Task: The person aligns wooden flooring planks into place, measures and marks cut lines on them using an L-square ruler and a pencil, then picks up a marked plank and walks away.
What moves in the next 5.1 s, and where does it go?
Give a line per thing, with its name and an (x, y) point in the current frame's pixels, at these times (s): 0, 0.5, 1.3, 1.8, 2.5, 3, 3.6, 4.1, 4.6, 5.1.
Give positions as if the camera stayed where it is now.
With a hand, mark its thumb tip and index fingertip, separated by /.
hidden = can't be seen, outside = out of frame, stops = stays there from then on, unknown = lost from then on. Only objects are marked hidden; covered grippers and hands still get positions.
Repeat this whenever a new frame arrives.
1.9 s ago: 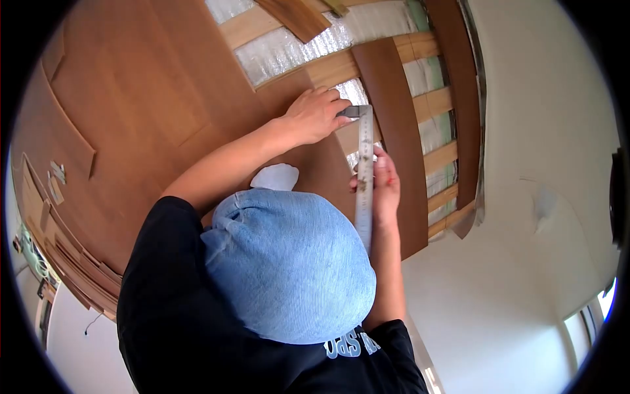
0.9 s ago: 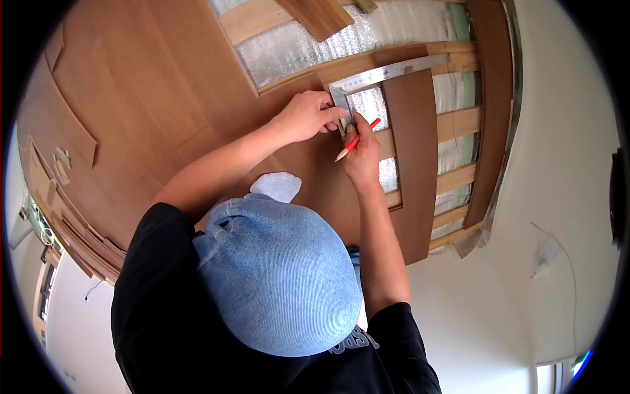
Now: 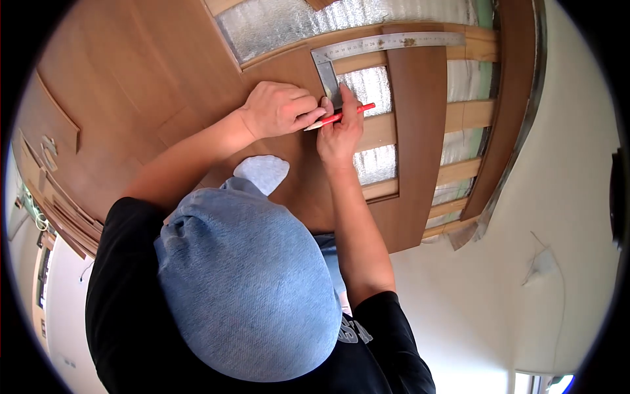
metal L-square ruler: (362, 45) (362, 43) (377, 40) (365, 41) (364, 41) (369, 40) (367, 45) (361, 81) stops
red pencil: (340, 116) (339, 116) (339, 116) (338, 115) (338, 115) (338, 114) (336, 114) (380, 287) (348, 309) (354, 306)
left hand: (320, 110)/(301, 110) (321, 112)/(300, 112) (310, 95)/(329, 80) (302, 99)/(326, 77) (301, 99)/(327, 77) (303, 100)/(327, 79) (303, 99)/(330, 84) (305, 97)/(334, 84) (310, 201)/(315, 184) (356, 276)/(359, 263)
right hand: (324, 100)/(340, 85) (324, 97)/(340, 83) (327, 97)/(342, 83) (327, 95)/(342, 82) (325, 96)/(340, 81) (326, 95)/(342, 80) (325, 100)/(345, 87) (373, 284)/(401, 281) (342, 306)/(356, 311) (348, 309)/(352, 303)

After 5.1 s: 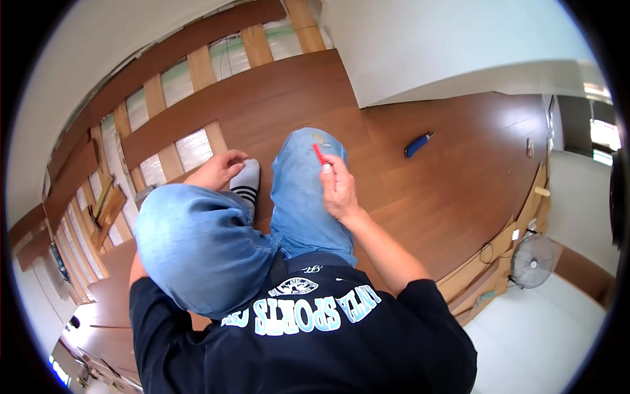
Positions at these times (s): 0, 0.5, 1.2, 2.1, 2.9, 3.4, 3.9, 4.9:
red pencil: (322, 158) (343, 54) (329, 37) (333, 43) (333, 43) (335, 47) (334, 44) (341, 63)
long brown flooring plank: (209, 104) (219, 110) (231, 112) hidden (226, 117) stops
left hand: (243, 166)/(246, 159) (271, 76)/(268, 64) (273, 74)/(268, 61) unknown
right hand: (321, 168)/(320, 160) (337, 65)/(335, 56) (340, 35)/(340, 35) (340, 42)/(343, 42) (339, 42)/(341, 42) (341, 46)/(343, 45) (341, 45)/(343, 43) (345, 61)/(351, 61)

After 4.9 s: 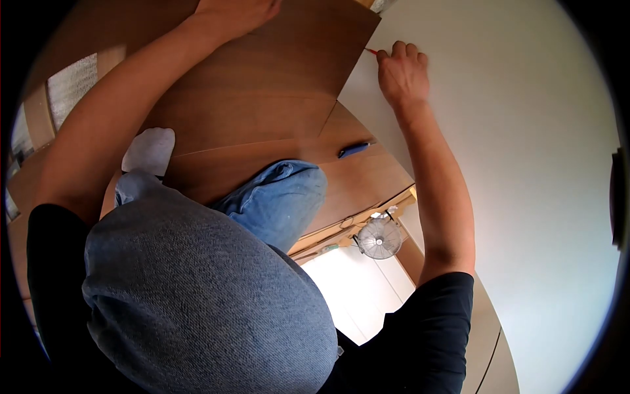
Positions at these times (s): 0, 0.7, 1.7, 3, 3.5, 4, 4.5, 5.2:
red pencil: (375, 52) (369, 62) (393, 26) (369, 64) (316, 167) (325, 179) (325, 177) (322, 173)
long brown flooring plank: (143, 20) (142, 20) (142, 15) (150, 8) outside outside outside outside
left hand: outside outside outside (283, 5)/outside outside outside outside (255, 7)/outside
right hand: (384, 60)/(388, 62) (379, 70)/(379, 69) (403, 31)/(405, 33) (379, 81)/(375, 71) (321, 176)/(322, 168) (327, 186)/(328, 178) (328, 184)/(329, 178) (325, 181)/(327, 174)

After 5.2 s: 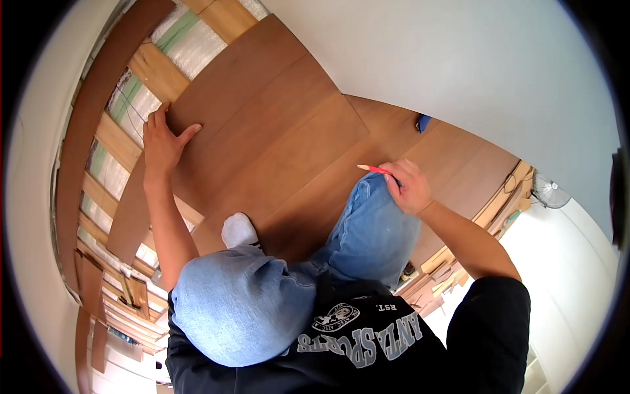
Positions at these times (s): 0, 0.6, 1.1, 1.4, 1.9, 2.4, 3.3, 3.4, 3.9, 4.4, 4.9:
red pencil: (377, 170) (378, 170) (377, 167) (379, 166) (377, 170) (377, 171) (378, 171) (377, 172) (390, 172) (435, 183) (435, 182)
long brown flooring plank: (173, 130) (167, 143) (143, 188) (138, 205) (155, 163) (166, 125) (138, 196) stops
short brown flooring plank: (248, 128) (248, 128) (248, 128) (248, 128) (248, 128) (248, 128) (256, 119) (257, 120) (258, 119) (256, 132) (256, 132)
left hand: (196, 123)/(167, 104) (191, 124)/(167, 118) (188, 133)/(163, 121) (186, 136)/(158, 122) (184, 128)/(157, 118) (164, 128)/(143, 115) (247, 140)/(228, 118) (246, 141)/(226, 119) (250, 165)/(239, 138) (229, 254)/(217, 236) (233, 250)/(225, 231)
right hand: (387, 176)/(383, 169) (388, 177)/(384, 171) (382, 175)/(380, 167) (383, 173)/(382, 166) (384, 172)/(381, 166) (385, 176)/(381, 168) (389, 178)/(385, 171) (388, 178)/(385, 172) (397, 181)/(395, 172) (433, 187)/(436, 183) (433, 186)/(437, 183)

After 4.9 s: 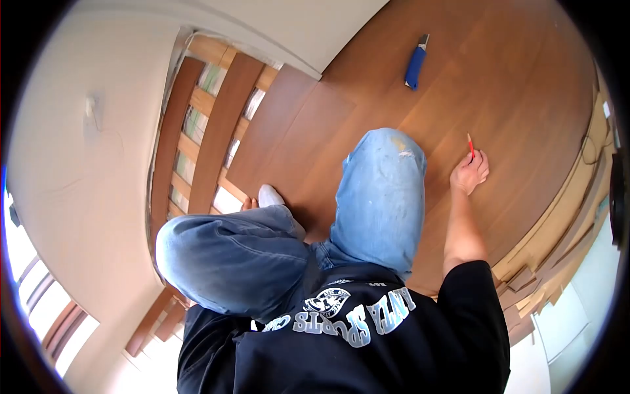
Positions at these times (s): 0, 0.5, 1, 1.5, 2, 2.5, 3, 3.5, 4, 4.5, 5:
red pencil: (471, 148) (364, 110) (254, 73) (264, 71) (267, 71) (269, 71) (268, 70) (279, 75) (285, 80) (299, 147) (324, 152)
short brown flooring plank: (269, 126) (263, 138) (274, 132) (277, 134) (276, 135) (276, 135) (276, 135) (276, 135) (276, 134) (273, 133) (268, 132)
left hand: (265, 222)/(262, 208) (241, 176)/(238, 162) (247, 143)/(238, 135) (249, 144)/(239, 134) (248, 144)/(239, 135) (248, 143)/(239, 135) (249, 143)/(240, 135) (249, 143)/(239, 135) (249, 143)/(240, 134) stops
right hand: (469, 153)/(475, 149) (376, 122)/(365, 108) (254, 70)/(258, 65) (266, 68)/(270, 63) (269, 69)/(273, 63) (270, 69)/(274, 63) (272, 68)/(274, 62) (281, 74)/(285, 67) (288, 79)/(292, 73) (305, 146)/(302, 141) (329, 157)/(329, 150)

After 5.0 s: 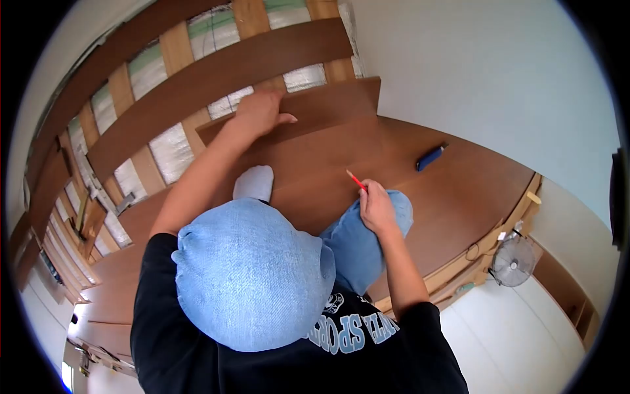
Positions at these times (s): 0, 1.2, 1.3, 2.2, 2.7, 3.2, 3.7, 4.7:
red pencil: (358, 182) (326, 142) (326, 139) outside outside outside outside hidden
long brown flooring plank: (202, 83) (213, 77) (220, 74) outside outside outside outside outside
short brown flooring plank: (292, 111) (227, 64) (240, 64) outside outside outside outside outside
left hand: (295, 122)/(277, 100) (215, 86)/(200, 66) (222, 87)/(203, 69) unknown
right hand: (362, 190)/(363, 183) (331, 138)/(333, 126) (332, 137)/(334, 125) outside outside outside outside outside

